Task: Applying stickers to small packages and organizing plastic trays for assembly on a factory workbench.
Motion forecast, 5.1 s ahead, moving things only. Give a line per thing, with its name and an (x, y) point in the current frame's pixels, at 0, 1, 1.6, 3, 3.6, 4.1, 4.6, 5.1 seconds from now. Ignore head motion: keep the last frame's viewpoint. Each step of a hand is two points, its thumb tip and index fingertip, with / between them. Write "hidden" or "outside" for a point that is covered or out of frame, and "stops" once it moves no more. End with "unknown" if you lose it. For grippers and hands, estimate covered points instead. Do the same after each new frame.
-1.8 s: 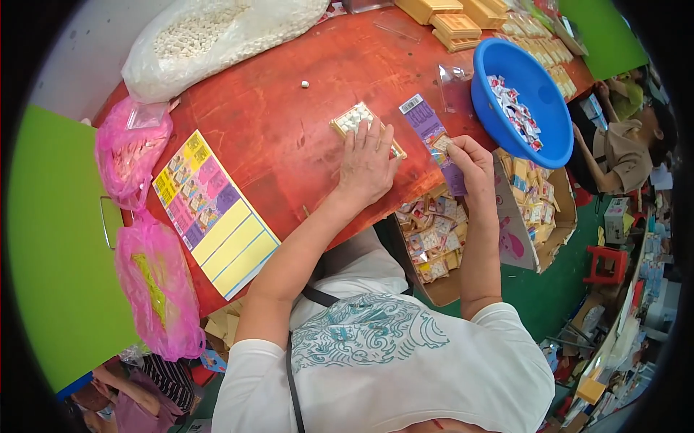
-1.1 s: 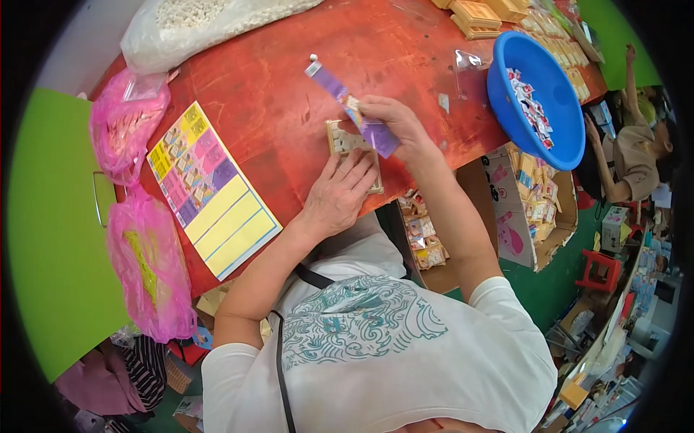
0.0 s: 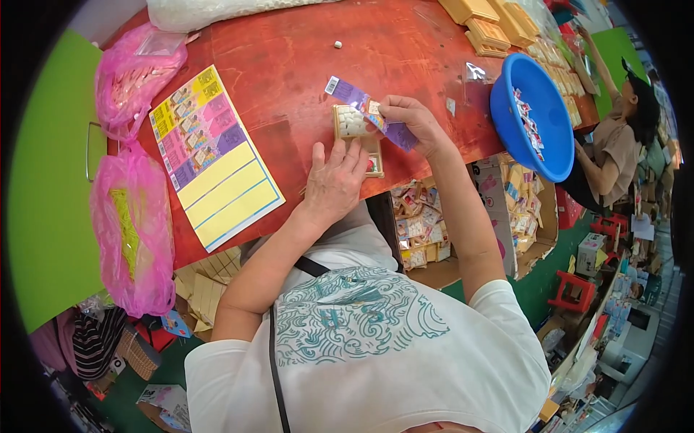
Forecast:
purple sticker strip: (372, 113) (349, 140) (354, 140) (363, 139) (364, 148) (363, 150) (362, 164) (338, 167)
yellow toy tray with white pieces: (359, 141) (355, 136) (357, 134) (363, 137) (367, 144) (364, 144) (360, 153) (328, 156)
left hand: (357, 173)/(361, 149) (353, 171)/(352, 156) (350, 170)/(354, 155) (357, 176)/(363, 154) (356, 186)/(362, 163) (355, 185)/(362, 162) (345, 159)/(344, 133) (327, 162)/(327, 145)
right hand: (382, 106)/(378, 111) (361, 130)/(366, 132) (364, 131)/(375, 137) (362, 104)/(372, 104) (360, 105)/(370, 106) (369, 120)/(365, 117) (364, 131)/(355, 119) (391, 137)/(387, 129)

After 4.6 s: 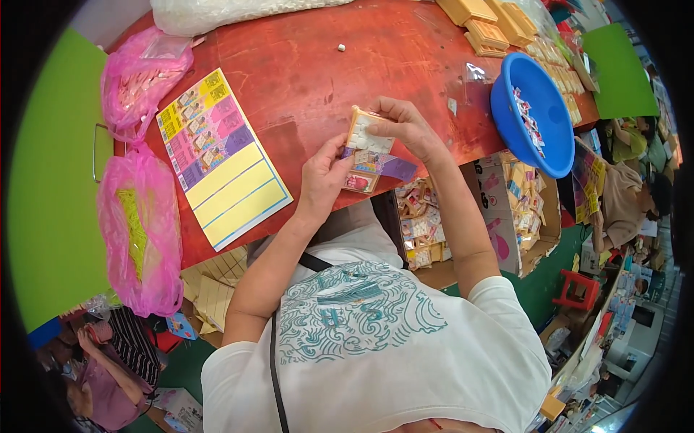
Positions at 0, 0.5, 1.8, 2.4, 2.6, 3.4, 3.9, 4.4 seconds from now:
purple sticker strip: (368, 162) (344, 166) (346, 213) (357, 187) (366, 195) (419, 223) hidden hidden
yellow toy tray with white pieces: (367, 150) (334, 154) (317, 210) (355, 173) (365, 182) (423, 217) hidden hidden
left hand: (351, 158)/(349, 133) (334, 160)/(334, 144) (317, 188)/(327, 203) (349, 183)/(356, 163) (360, 187)/(367, 171) (388, 197)/(394, 195) (338, 157)/(345, 152) (315, 142)/(321, 139)
right hand: (369, 130)/(360, 119) (396, 135)/(391, 128) (343, 194)/(343, 167) (361, 187)/(358, 167) (370, 188)/(366, 169) (438, 212)/(429, 204) (437, 158)/(453, 139) (383, 39)/(398, 20)

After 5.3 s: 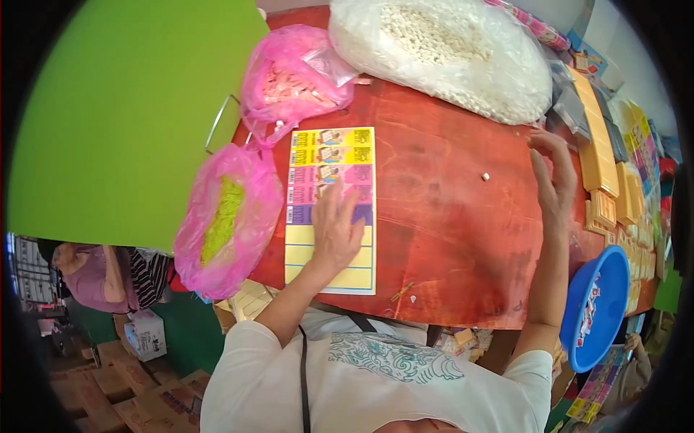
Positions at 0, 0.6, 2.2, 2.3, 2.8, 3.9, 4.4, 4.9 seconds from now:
colorful sticker sheet: (331, 210) (339, 207) (215, 40) (235, 23) (296, 24) (311, 83) stops
stack of clear plastic lids: (331, 67) (331, 67) (325, 66) (330, 70) (344, 100) (391, 299) (436, 281) (448, 301)
left hand: (362, 222)/(359, 197) (318, 195)/(307, 171) (179, 52)/(180, 41) (191, 26)/(196, 18) (260, 30)/(259, 29) (386, 297)/(406, 268) (420, 278)/(450, 256) (442, 294)/(447, 292)
right hand: (537, 153)/(534, 137) (607, 374)/(674, 238) (337, 91)/(341, 88) (336, 98)/(340, 96) (365, 128)/(366, 126) (390, 309)/(401, 252) (439, 298)/(443, 264) (455, 310)/(436, 284)

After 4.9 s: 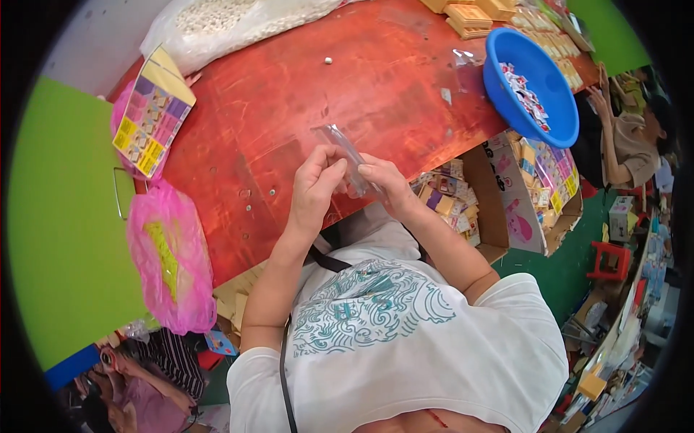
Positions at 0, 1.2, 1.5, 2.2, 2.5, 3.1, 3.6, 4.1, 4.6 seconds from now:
stack of clear plastic lids: (345, 157) (321, 176) (325, 171) (318, 171) (312, 173) (311, 174) (307, 174) (305, 174) (325, 161)
left hand: (341, 160)/(348, 156) (318, 167)/(325, 172) (327, 168)/(332, 169) (333, 181)/(337, 182) (336, 198)/(344, 201) (332, 191)/(341, 198) (326, 191)/(338, 193) (323, 190)/(334, 196) (300, 187)/(310, 192)
right hand: (366, 163)/(340, 162) (332, 168)/(324, 197) (338, 163)/(330, 199) (344, 159)/(330, 201) (338, 163)/(320, 207) (335, 164)/(317, 206) (334, 163)/(314, 204) (330, 164)/(317, 207) (342, 149)/(315, 170)

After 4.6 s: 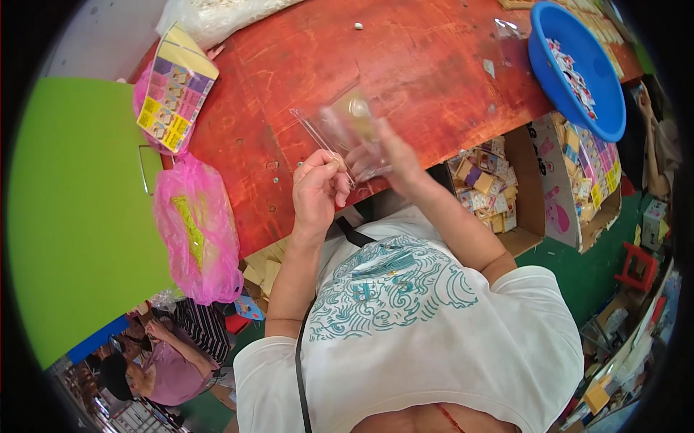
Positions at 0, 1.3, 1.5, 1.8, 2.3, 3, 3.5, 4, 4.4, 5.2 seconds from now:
stack of clear plastic lids: (358, 132) (346, 125) (343, 128) (378, 113) (366, 110) (350, 121) (385, 112) (366, 109) (354, 117) (351, 118)
clear plastic lid: (322, 145) (282, 99) stops
clear plastic lid: hidden hidden hidden (306, 127) (290, 40) stops
clear plastic lid: hidden hidden hidden hidden hidden hidden (316, 84) (261, 53) stops
left hand: (328, 160)/(339, 166) (365, 142)/(373, 154) (361, 145)/(369, 156) (314, 133)/(323, 138) (372, 130)/(377, 133) (367, 139)/(378, 147) (315, 125)/(324, 128) (377, 131)/(385, 134) (374, 136)/(383, 141) (368, 137)/(380, 140)
right hand: (375, 120)/(346, 141) (383, 119)/(354, 164) (375, 123)/(349, 162) (405, 104)/(366, 113) (398, 111)/(357, 115) (384, 119)/(356, 155) (412, 105)/(375, 110) (402, 112)/(360, 122) (391, 118)/(363, 153) (386, 119)/(364, 159)

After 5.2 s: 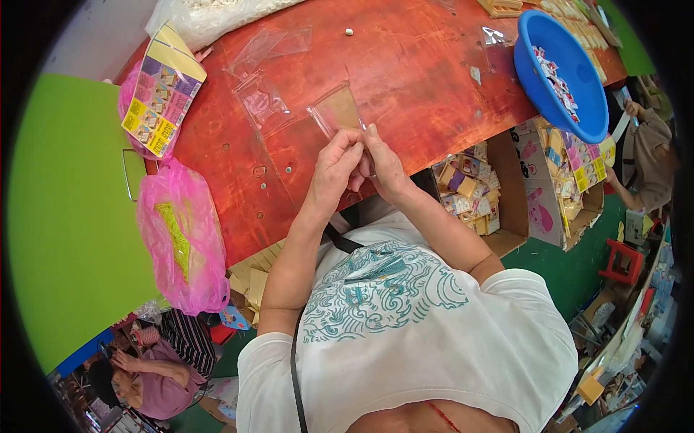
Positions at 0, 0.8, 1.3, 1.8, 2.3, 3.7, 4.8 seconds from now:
left hand: (358, 141)/(370, 144) (355, 141)/(366, 145) (354, 140)/(366, 145) (352, 141)/(363, 147) (352, 142)/(364, 146) (361, 127)/(365, 132) (348, 137)/(356, 143)
right hand: (375, 124)/(353, 164) (371, 123)/(352, 164) (367, 123)/(347, 161) (366, 122)/(345, 161) (366, 122)/(346, 160) (378, 121)/(348, 146) (363, 128)/(345, 158)

